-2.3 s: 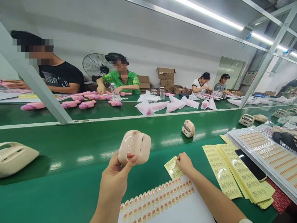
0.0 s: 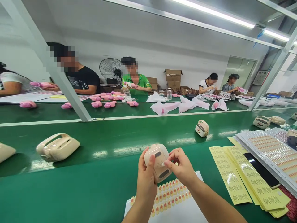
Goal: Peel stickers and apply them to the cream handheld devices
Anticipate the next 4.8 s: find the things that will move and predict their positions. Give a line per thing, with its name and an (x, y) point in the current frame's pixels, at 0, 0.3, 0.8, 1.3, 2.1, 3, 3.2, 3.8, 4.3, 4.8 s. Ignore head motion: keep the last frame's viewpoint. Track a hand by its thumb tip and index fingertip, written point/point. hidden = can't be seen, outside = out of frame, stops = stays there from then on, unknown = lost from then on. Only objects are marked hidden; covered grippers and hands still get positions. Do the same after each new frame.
cream handheld device with handle: (157, 162) (157, 162) (153, 160) (148, 158) (154, 161) (154, 163) (151, 162) (152, 161) (155, 162) (157, 163)
left hand: (152, 152)/(149, 148) (153, 152)/(148, 148) (144, 152)/(147, 149) (133, 152)/(140, 144) (138, 160)/(147, 148) (143, 163)/(149, 152) (142, 164)/(145, 153) (136, 161)/(144, 153) (141, 161)/(147, 155) (147, 160)/(153, 153)
right hand: (163, 163)/(167, 164) (163, 163)/(166, 165) (180, 155)/(183, 158) (184, 166)/(183, 170) (160, 158)/(163, 160) (169, 153)/(171, 144) (179, 168)/(176, 165) (181, 164)/(180, 167) (170, 164)/(164, 165) (170, 161)/(165, 167)

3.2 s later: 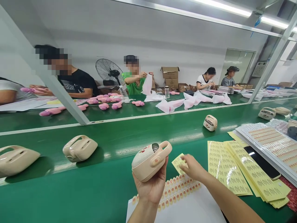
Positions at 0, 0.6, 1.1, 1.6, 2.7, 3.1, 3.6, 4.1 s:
cream handheld device with handle: (150, 162) (150, 161) (152, 162) (153, 163) (157, 165) (170, 171) stops
left hand: (141, 163)/(143, 153) (135, 161)/(142, 152) (140, 161)/(146, 154) (146, 159)/(152, 152) (166, 185)/(149, 151) (166, 191)/(164, 163) (168, 193)/(161, 166) (172, 187)/(165, 161)
right hand: (179, 165)/(177, 162) (180, 161)/(180, 164) (168, 162)/(163, 163) (168, 160)/(164, 165) (178, 150)/(179, 151) (170, 163)/(172, 163) (170, 166)/(170, 168) (171, 168)/(164, 159)

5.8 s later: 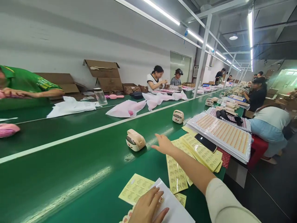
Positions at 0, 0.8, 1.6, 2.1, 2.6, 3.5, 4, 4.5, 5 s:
cream handheld device with handle: hidden hidden hidden hidden hidden (64, 204) outside outside outside
yellow sticker sheet: (139, 190) (139, 190) (139, 190) (135, 189) (135, 188) (125, 205) (125, 205) hidden hidden
pile of yellow sticker sheets: (191, 158) (193, 154) (199, 154) stops
left hand: (169, 207)/(167, 190) (195, 180)/(191, 171) unknown
right hand: (152, 146)/(156, 135) (194, 148)/(195, 138) (166, 172)/(162, 164) (142, 175)/(138, 180) (138, 174)/(140, 177) (103, 182)/(115, 155) (121, 176)/(119, 150) (92, 200)/(103, 195) (89, 211)/(98, 206)

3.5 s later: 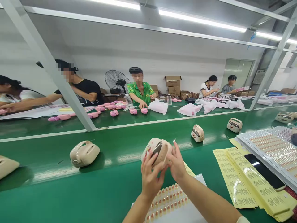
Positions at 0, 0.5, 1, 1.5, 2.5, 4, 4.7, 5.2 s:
cream handheld device with handle: (157, 154) (161, 168) (154, 166) (156, 166) (141, 160) (147, 166) stops
yellow sticker sheet: (189, 171) (189, 171) hidden hidden (181, 174) (185, 169) stops
left hand: (163, 165)/(164, 164) (145, 160)/(160, 158) (148, 161)/(155, 156) (150, 162)/(149, 154) (129, 157)/(137, 150) (133, 170)/(140, 156) (140, 169)/(148, 156) (139, 170)/(146, 155)
right hand: (167, 155)/(173, 141) (177, 156)/(177, 138) (164, 161)/(168, 162) (161, 167)/(164, 167) (178, 168)/(179, 170) (153, 165)/(159, 166) (154, 165)/(161, 155) unknown

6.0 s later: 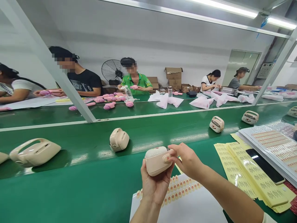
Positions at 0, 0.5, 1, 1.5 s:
cream handheld device with handle: (159, 160) (167, 161) (173, 168) (173, 169)
left hand: (149, 159)/(155, 150) (173, 175)/(159, 147) (176, 181)/(170, 155) (177, 181)/(171, 155)
right hand: (168, 157)/(163, 149) (180, 145)/(180, 145) (172, 165)/(177, 164) (174, 164)/(175, 165)

